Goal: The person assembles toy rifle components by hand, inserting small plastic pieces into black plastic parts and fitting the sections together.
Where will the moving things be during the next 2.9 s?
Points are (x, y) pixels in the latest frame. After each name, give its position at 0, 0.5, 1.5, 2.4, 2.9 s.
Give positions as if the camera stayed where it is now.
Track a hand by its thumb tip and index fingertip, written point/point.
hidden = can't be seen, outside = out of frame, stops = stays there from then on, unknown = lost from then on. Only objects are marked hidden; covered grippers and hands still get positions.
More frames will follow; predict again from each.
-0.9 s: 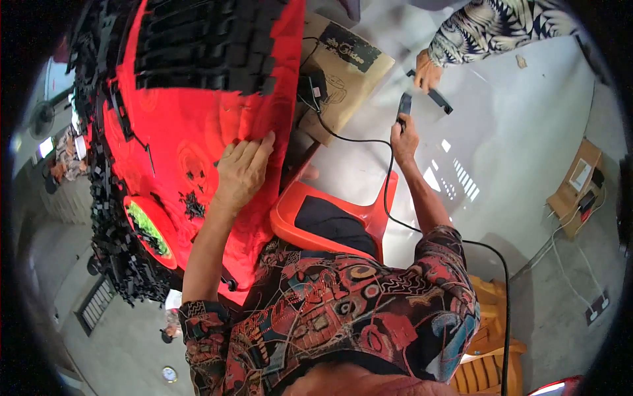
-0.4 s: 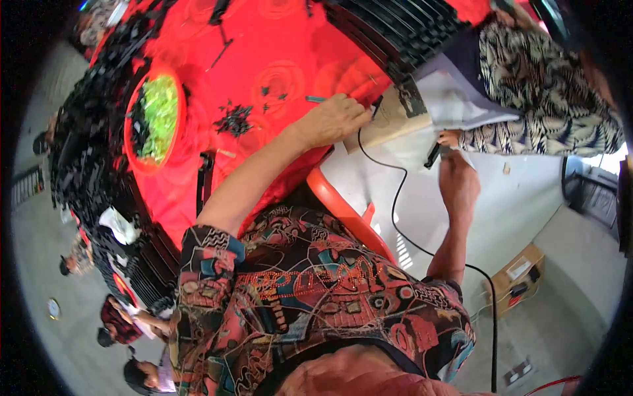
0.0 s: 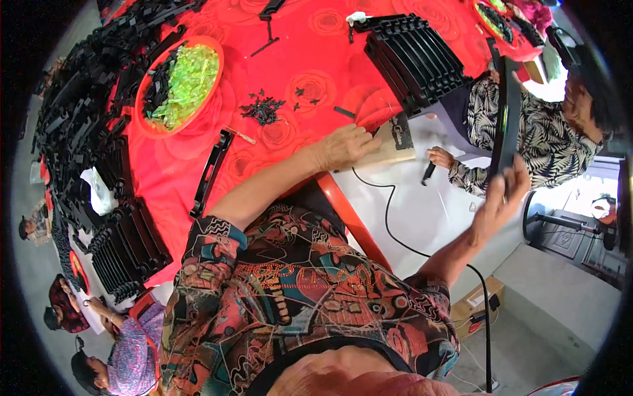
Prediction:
long black plastic rifle part: (506, 119) (440, 55) (438, 64) (435, 63) (410, 68)
left hand: (364, 152)/(376, 144) (346, 173)/(355, 161) (345, 183)/(351, 170) (340, 182)/(346, 172) (322, 178)/(327, 162)
right hand: (501, 174)/(510, 159) (457, 89)/(462, 82) (457, 95)/(459, 90) (452, 94)/(458, 86) (368, 106)/(363, 103)

